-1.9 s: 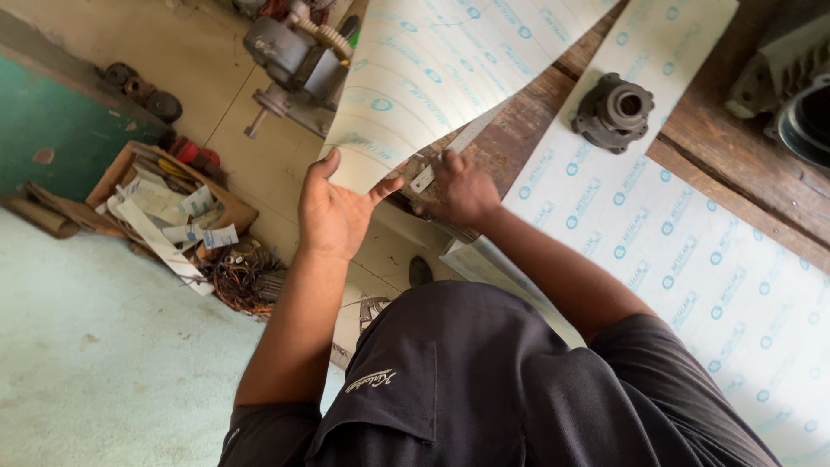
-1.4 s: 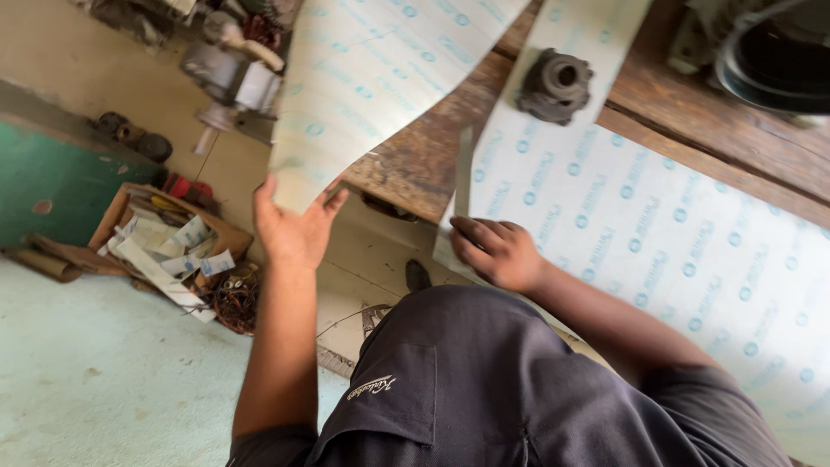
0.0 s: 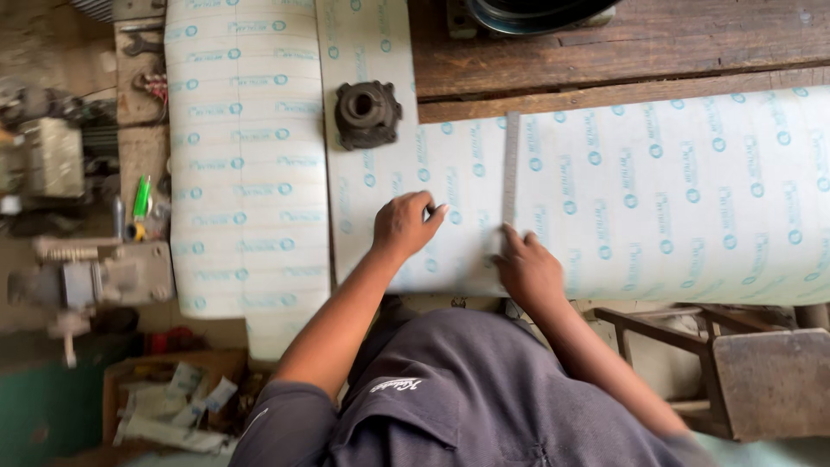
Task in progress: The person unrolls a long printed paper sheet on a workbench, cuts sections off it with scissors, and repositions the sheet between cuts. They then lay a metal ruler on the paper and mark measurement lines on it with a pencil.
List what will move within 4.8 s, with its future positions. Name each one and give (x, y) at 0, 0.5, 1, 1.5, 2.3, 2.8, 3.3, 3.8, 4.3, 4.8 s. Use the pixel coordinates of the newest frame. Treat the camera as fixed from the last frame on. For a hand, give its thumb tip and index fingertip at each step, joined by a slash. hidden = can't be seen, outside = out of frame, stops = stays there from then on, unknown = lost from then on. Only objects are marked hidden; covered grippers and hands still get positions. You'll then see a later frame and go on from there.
curled printed paper sheet: (246, 149) (215, 146) (223, 211) stops
metal ruler: (511, 182) (550, 229) (428, 203) (470, 258) (435, 195) (441, 214) (439, 227) (442, 234) (441, 236) (432, 236)
red pencil: (436, 210) (348, 224) hidden hidden hidden hidden hidden hidden hidden hidden
left hand: (444, 209)/(425, 214) (356, 224)/(342, 223) (438, 250)/(457, 250) (167, 159)/(175, 175) (376, 235)/(345, 195) (391, 263)/(366, 219) (384, 281)/(360, 239) (384, 288)/(362, 247) (381, 290)/(359, 249) (376, 289)/(357, 248)
right hand: (492, 260)/(506, 225) (529, 283)/(544, 270) (450, 283)/(450, 276) (529, 314)/(527, 310) (485, 209)/(482, 179) (437, 246)/(445, 211) (438, 258)/(444, 225) (441, 264)/(445, 232) (442, 266)/(445, 234) (491, 216)/(472, 217)

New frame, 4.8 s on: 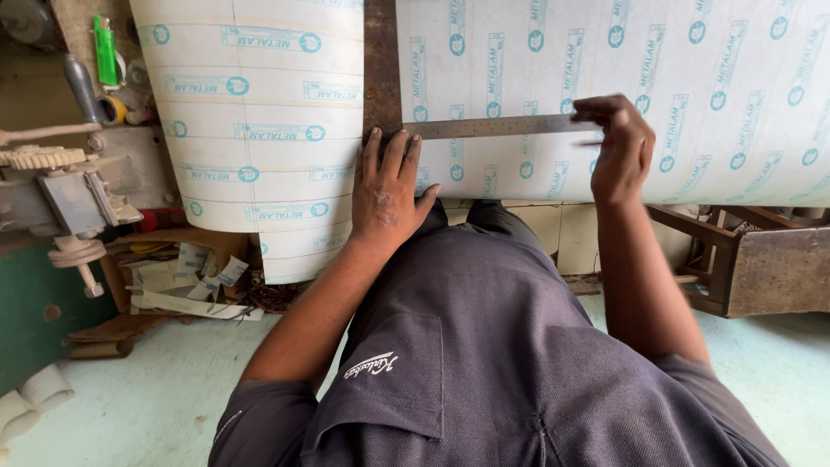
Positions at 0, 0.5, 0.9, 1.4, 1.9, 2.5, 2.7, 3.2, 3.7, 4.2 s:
metal ruler: (515, 126) (519, 125) (518, 126) (517, 126) (517, 126) (499, 119) (520, 125) (500, 78) (502, 67) (505, 64)
red pencil: hidden (562, 112) (553, 122) (551, 124) (552, 124) hidden hidden hidden (608, 123) (602, 42)
left hand: (436, 189)/(414, 137) (433, 190)/(411, 137) (432, 191)/(409, 138) (434, 192)/(411, 139) (434, 193)/(410, 140) (475, 141)/(429, 82) (502, 103)/(498, 49) (502, 98)/(510, 31) (501, 126)/(503, 26) (501, 130)/(508, 29)
right hand: (621, 111)/(583, 106) (581, 90)/(561, 106) (540, 122)/(544, 117) (538, 121)/(541, 116) (535, 119)/(540, 115) (548, 155)/(543, 148) (526, 180)/(521, 165) (587, 128)/(591, 107) (603, 116)/(602, 97) (604, 48)/(605, 37)

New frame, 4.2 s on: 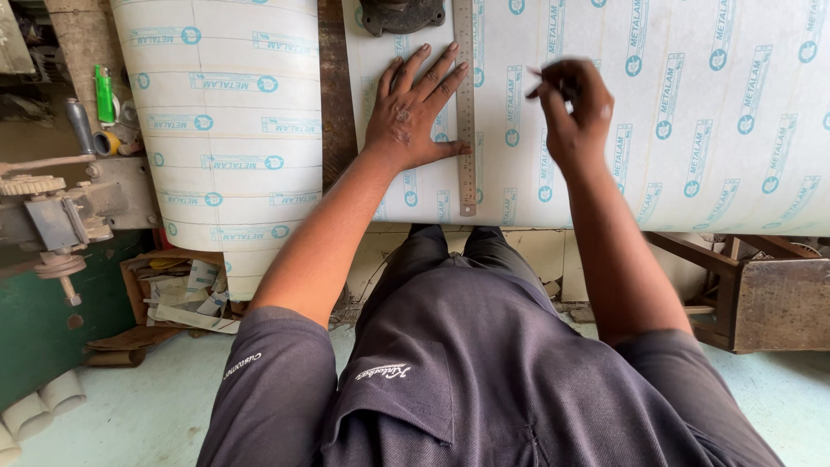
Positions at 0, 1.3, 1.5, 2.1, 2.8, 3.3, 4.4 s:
metal ruler: (466, 97) (462, 59) (461, 57) (461, 55) (461, 49) (465, 48) (470, 64)
red pencil: (547, 77) (523, 55) (523, 55) (521, 58) (527, 41) outside (496, 67)
left hand: (466, 158)/(466, 66) (468, 143)/(465, 67) (465, 138)/(464, 70) (468, 148)/(465, 69) (468, 149)/(464, 71) (471, 146)/(467, 72) (476, 146)/(473, 66)
right hand: (550, 82)/(549, 71) (533, 59)/(527, 49) (532, 60)/(528, 50) (532, 61)/(526, 51) (532, 46)/(533, 35) outside (496, 70)/(495, 65)

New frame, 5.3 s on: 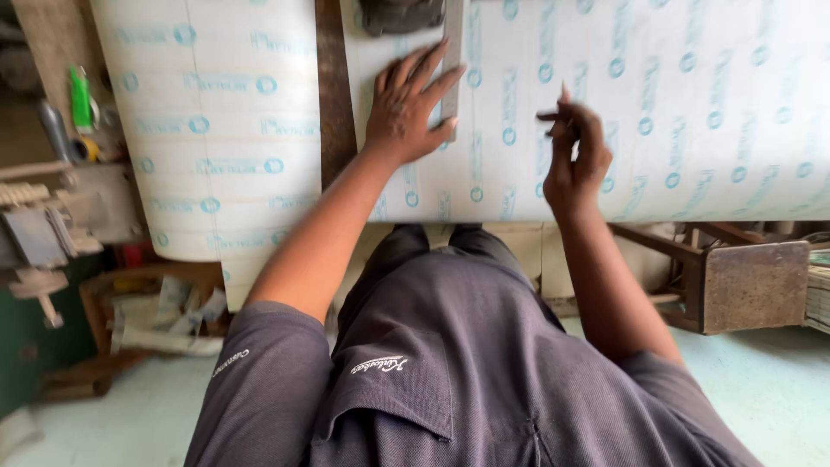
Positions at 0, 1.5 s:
metal ruler: (454, 45) (486, 108)
red pencil: (564, 101) (505, 147)
left hand: (452, 120)/(457, 67) (477, 124)/(477, 61)
right hand: (561, 122)/(561, 109) (497, 190)/(500, 152)

